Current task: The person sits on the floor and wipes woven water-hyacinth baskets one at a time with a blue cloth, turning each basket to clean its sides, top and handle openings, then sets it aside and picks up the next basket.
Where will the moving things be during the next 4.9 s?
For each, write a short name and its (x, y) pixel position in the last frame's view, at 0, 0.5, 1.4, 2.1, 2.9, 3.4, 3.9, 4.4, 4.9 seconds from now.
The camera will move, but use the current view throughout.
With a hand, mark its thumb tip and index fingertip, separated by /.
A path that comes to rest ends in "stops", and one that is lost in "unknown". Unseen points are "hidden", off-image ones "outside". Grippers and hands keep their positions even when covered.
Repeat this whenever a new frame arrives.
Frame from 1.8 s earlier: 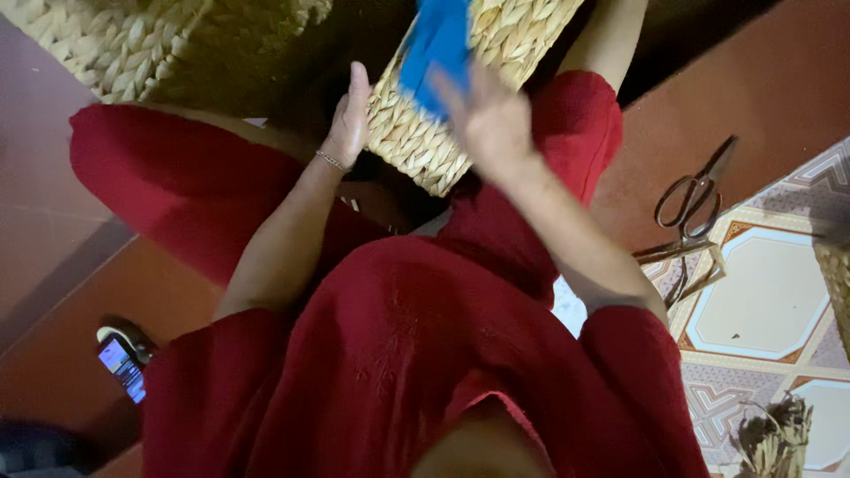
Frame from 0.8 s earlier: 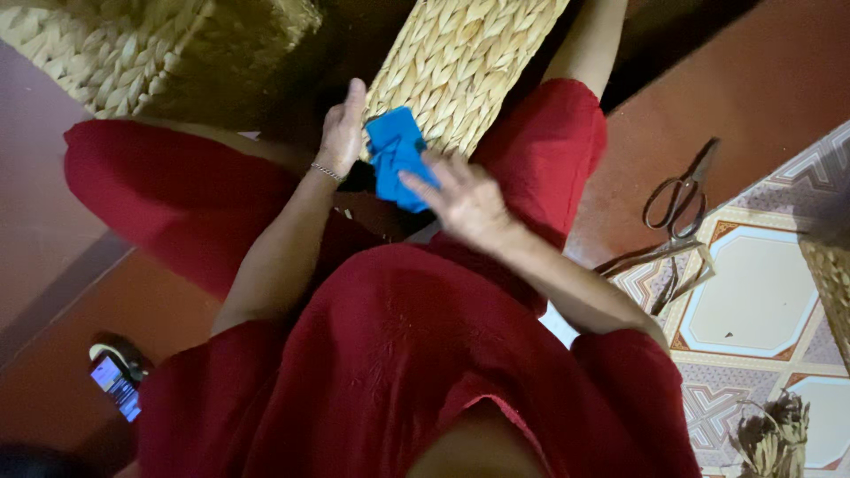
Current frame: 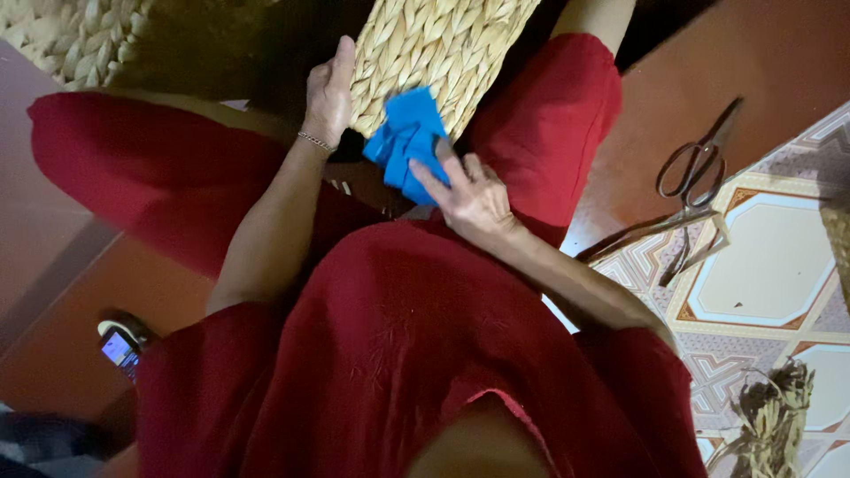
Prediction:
blue cloth: (409, 143) (497, 14) outside outside outside (412, 109) (450, 91) (469, 87) outside
woven basket with handle openings: (438, 50) (426, 65) (438, 51) (437, 48) (425, 39) outside (476, 3) outside (485, 2)
left hand: (347, 41)/(378, 52) (338, 42)/(377, 56) (351, 42)/(384, 60) (356, 40)/(382, 54) (340, 34)/(365, 49) (332, 26)/(354, 42) (378, 21)/(377, 43) (417, 22)/(426, 39) (432, 44)/(420, 44)
right hand: (456, 168)/(418, 146) (519, 30)/(509, 12) outside outside outside (436, 160)/(416, 123) (458, 123)/(469, 80) (472, 129)/(484, 84) (537, 17)/outside

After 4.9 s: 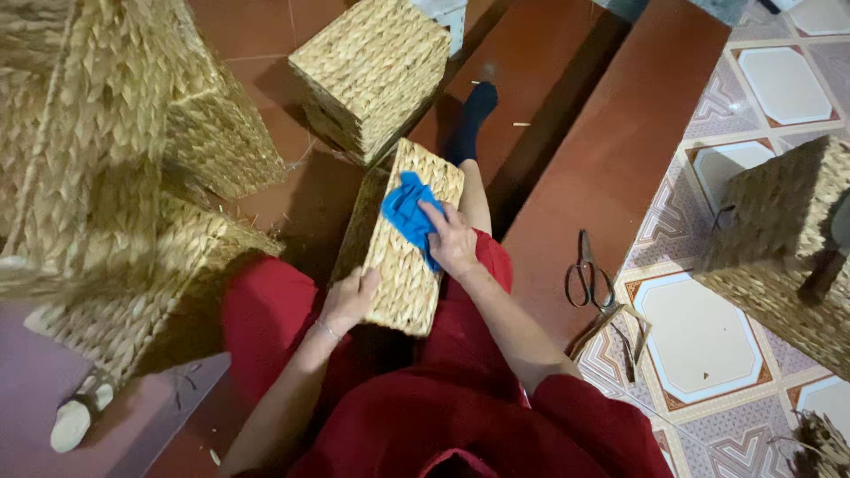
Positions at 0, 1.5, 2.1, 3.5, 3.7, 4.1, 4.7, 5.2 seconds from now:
blue cloth: (413, 212) (427, 214) (396, 240) (370, 320) (382, 278) (414, 227) (386, 276) (363, 316)
woven basket with handle openings: (401, 236) (412, 239) (403, 237) (399, 245) (397, 255) stops
left hand: (375, 268)/(367, 272) (356, 243)/(350, 229) (365, 263)/(370, 272) (333, 273)/(360, 286) (332, 272)/(358, 278) (326, 271)/(355, 277) (339, 274)/(359, 284) (324, 275)/(343, 307)
right hand: (434, 234)/(421, 205) (442, 235)/(438, 203) (430, 256)/(403, 234) (405, 334)/(375, 326) (423, 286)/(394, 277) (442, 240)/(420, 219) unknown

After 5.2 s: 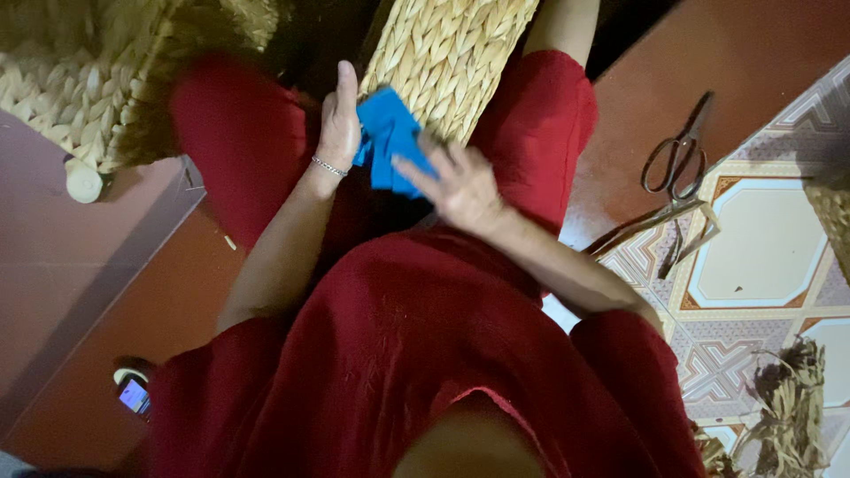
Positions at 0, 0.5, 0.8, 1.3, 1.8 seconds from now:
blue cloth: (390, 141) (497, 15) (415, 144) (507, 11) (437, 67)
left hand: (344, 65)/(366, 114) (373, 79)/(391, 98) (361, 76)/(386, 86) (359, 75)/(381, 84) (348, 71)/(370, 86)
right hand: (426, 158)/(389, 151) (522, 19)/outside (450, 180)/(419, 152) (535, 8)/outside (473, 100)/(450, 67)

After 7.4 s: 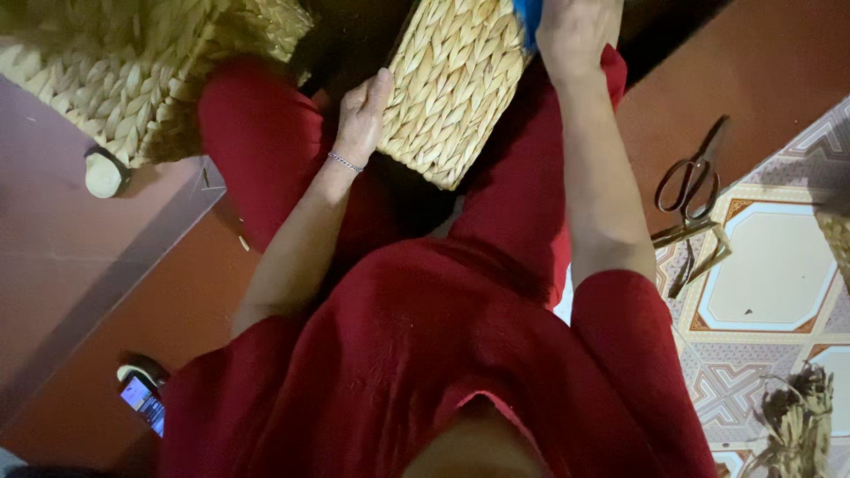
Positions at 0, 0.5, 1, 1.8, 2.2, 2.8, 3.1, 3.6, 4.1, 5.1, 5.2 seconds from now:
blue cloth: hidden (406, 148) (513, 17) (451, 102) (416, 149) (494, 20) (417, 139) (513, 15) (531, 25) (555, 120) (639, 80)
woven basket with handle openings: (454, 77) (466, 64) (452, 73) (458, 73) (454, 61) (432, 68) (440, 58) (446, 45) (458, 40) (502, 10) (505, 8)
left hand: (382, 70)/(401, 80) (354, 57)/(378, 67) (377, 69)/(401, 79) (380, 73)/(398, 82) (369, 71)/(388, 81) (361, 63)/(381, 69) (357, 65)/(371, 72) (371, 51)/(373, 53) outside outside (438, 11)/outside

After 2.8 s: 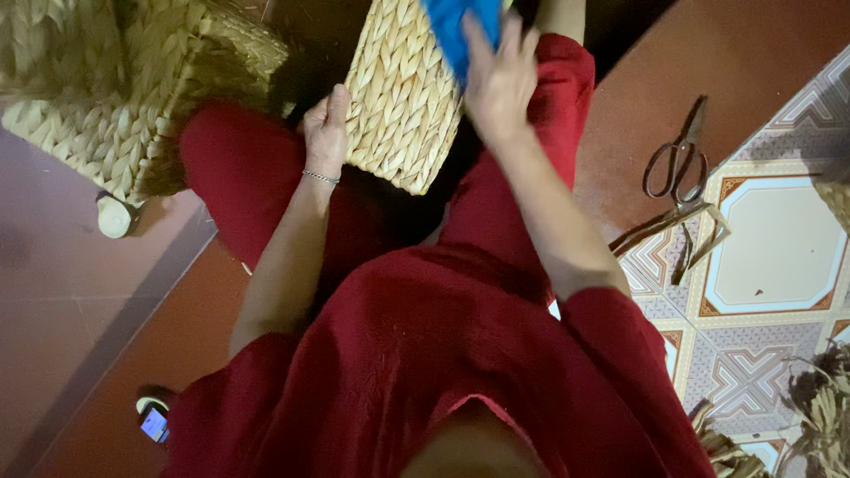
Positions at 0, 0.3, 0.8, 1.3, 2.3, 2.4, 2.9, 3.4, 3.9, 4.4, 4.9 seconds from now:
blue cloth: (461, 27) (399, 148) (478, 20) (497, 27) (527, 114) (599, 65) (439, 80) (454, 69) outside (402, 126) (467, 12)
woven basket with handle openings: (409, 80) (416, 70) (421, 57) (431, 50) (463, 15) (466, 12) (488, 34) (452, 57) (443, 71) (416, 45) (418, 67)
left hand: (340, 82)/(360, 87) (336, 85)/(351, 91) (348, 71)/(352, 73) outside (389, 4)/outside (401, 23)/(409, 5) (391, 73)/(406, 86) (363, 88)/(383, 89) (359, 100)/(382, 92) (325, 87)/(347, 92) (328, 92)/(352, 89)
right hand: (486, 60)/(471, 18) (431, 188)/(406, 167) (489, 64)/(496, 21) (501, 61)/(523, 27) (566, 154)/(591, 117) (616, 136)/(654, 92) (463, 121)/(443, 73) (461, 132)/(460, 92) (494, 2)/outside (411, 175)/(403, 136) (456, 73)/(462, 23)

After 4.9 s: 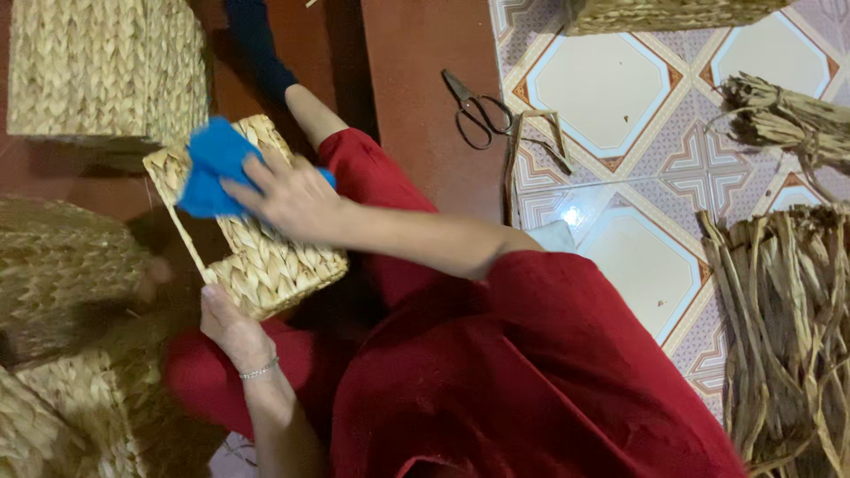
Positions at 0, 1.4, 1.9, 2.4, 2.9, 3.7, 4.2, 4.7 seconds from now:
blue cloth: (220, 170) (184, 91) (225, 202) (211, 173) (181, 51) (196, 98) (239, 250) (170, 151)
woven basket with handle openings: (250, 219) (256, 173) (247, 161) (233, 159) (235, 170) (250, 182) (252, 169) (249, 190)
left hand: (207, 289)/(226, 272) (223, 241)/(252, 230) (214, 227)/(235, 210) (201, 212)/(239, 208) (211, 208)/(239, 192) (215, 231)/(245, 220) (200, 248)/(243, 225) (196, 254)/(233, 226)
right hand: (256, 201)/(223, 177) (230, 114)/(182, 86) (276, 193)/(226, 194) (257, 177)/(211, 175) (216, 77)/(171, 51) (226, 103)/(176, 93) (291, 254)/(246, 261) (200, 135)/(153, 124)

